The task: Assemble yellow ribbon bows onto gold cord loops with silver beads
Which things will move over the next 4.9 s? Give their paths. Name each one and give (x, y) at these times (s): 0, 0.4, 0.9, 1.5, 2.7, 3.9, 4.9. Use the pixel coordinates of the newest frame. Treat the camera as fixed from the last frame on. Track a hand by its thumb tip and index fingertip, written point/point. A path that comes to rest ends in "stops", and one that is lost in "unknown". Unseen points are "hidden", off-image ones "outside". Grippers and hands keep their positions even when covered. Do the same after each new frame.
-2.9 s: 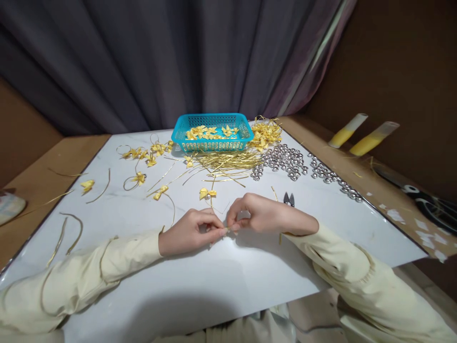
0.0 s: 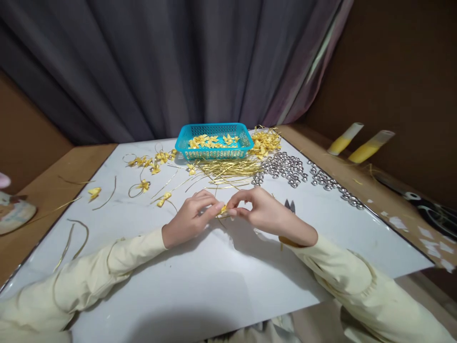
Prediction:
yellow ribbon bow: (222, 210) (225, 211) (226, 210) (226, 208) (228, 218) stops
gold cord loop with silver bead: (224, 215) (227, 215) (228, 215) (228, 213) (230, 218) (232, 217) (234, 218)
left hand: (221, 205)/(220, 217) (223, 210)/(223, 217) (223, 212)/(225, 216) (224, 213)/(226, 217) (225, 214)/(227, 222) (230, 223)/(229, 219) (228, 222)/(225, 222)
right hand: (235, 211)/(228, 218) (239, 210)/(230, 217) (241, 214)/(231, 217) (237, 213)/(230, 216) (242, 214)/(236, 220) (240, 215)/(237, 218) (247, 218)/(244, 218)

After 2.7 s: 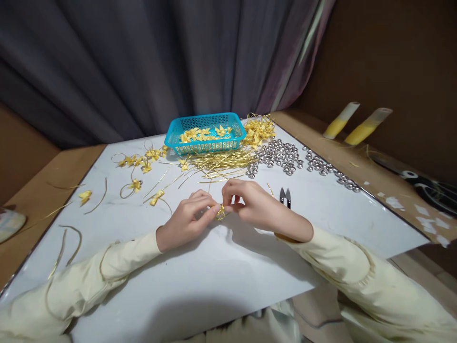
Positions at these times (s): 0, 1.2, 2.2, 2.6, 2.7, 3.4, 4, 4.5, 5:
left hand: (218, 208)/(220, 216) (223, 216)/(222, 213) (221, 215)/(219, 215) (216, 219)/(215, 221) (216, 219)/(215, 221) (225, 220)/(225, 215) (224, 220)/(226, 220) (221, 218)/(223, 219) (222, 216)/(222, 216)

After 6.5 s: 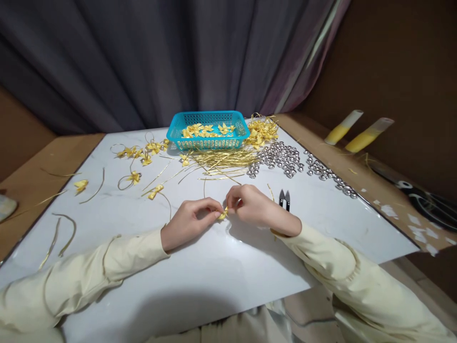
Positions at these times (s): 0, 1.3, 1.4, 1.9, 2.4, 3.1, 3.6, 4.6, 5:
yellow ribbon bow: (224, 214) (223, 208) (219, 200) (210, 195) stops
left hand: (220, 214)/(224, 215) (221, 209)/(219, 207) (215, 198)/(213, 199) (212, 200)/(211, 197) (220, 220)/(224, 220) (222, 222)/(228, 224) (223, 223)/(225, 229) stops
right hand: (237, 211)/(230, 215) (239, 211)/(234, 217) (239, 208)/(235, 213) (241, 209)/(243, 213) (234, 218)/(233, 222) (241, 220)/(234, 225) (242, 218)/(231, 224) (238, 218)/(229, 225) (234, 221)/(228, 225)

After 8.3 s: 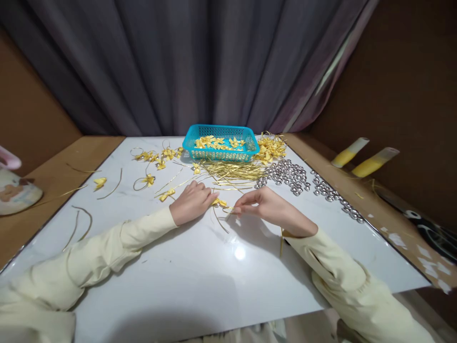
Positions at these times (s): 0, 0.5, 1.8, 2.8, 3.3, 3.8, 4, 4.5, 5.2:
yellow ribbon bow: (219, 203) (237, 190) (243, 207) (244, 206) (243, 207) (242, 208) (241, 210) (242, 213) (242, 217)
gold cord loop with silver bead: (226, 215) (252, 190) (248, 209) (245, 212) (245, 212) (244, 214) (243, 215) (242, 217) (243, 221)
left hand: (217, 194)/(209, 202) (227, 190)/(231, 192) (240, 204)/(237, 213) (239, 207)/(232, 216) (239, 212)/(236, 216) (240, 209)/(235, 216) (241, 210)/(235, 218) (241, 214)/(235, 221) (240, 215)/(235, 224)
right hand: (236, 209)/(235, 216) (264, 193)/(261, 196) (252, 208)/(246, 214) (252, 208)/(245, 214) (252, 209)/(244, 215) (249, 208)/(245, 213) (250, 210)/(245, 213) (251, 213)/(243, 217) (256, 217)/(244, 221)

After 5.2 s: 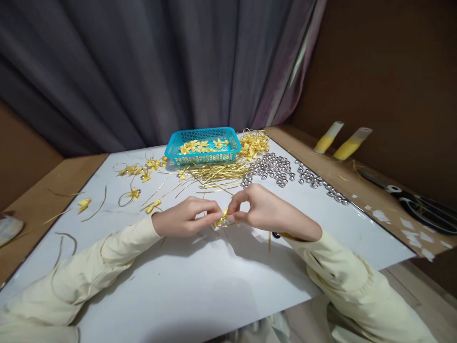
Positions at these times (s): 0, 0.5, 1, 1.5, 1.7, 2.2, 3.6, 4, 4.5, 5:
yellow ribbon bow: (222, 218) (222, 215) (220, 215) (220, 213) (221, 213) (219, 207) (214, 217) (215, 220) (217, 228) (222, 240)
gold cord loop with silver bead: (226, 221) (225, 221) (225, 220) (223, 218) (223, 217) (221, 209) (219, 222) (222, 223) (220, 236) (226, 242)
left hand: (220, 216)/(218, 226) (221, 218)/(219, 225) (221, 220)/(218, 224) (221, 218)/(218, 222) (221, 216)/(219, 220) (219, 208)/(218, 215) (216, 214)/(214, 225) (220, 219)/(217, 228) (220, 228)/(217, 238) (216, 239)/(220, 247)
right hand: (238, 216)/(227, 221) (237, 214)/(228, 221) (235, 215)/(226, 219) (234, 213)/(226, 217) (233, 211)/(226, 215) (232, 202)/(226, 204) (241, 231)/(222, 228) (216, 250)/(210, 252) (230, 241)/(231, 241) (242, 209)/(238, 210)

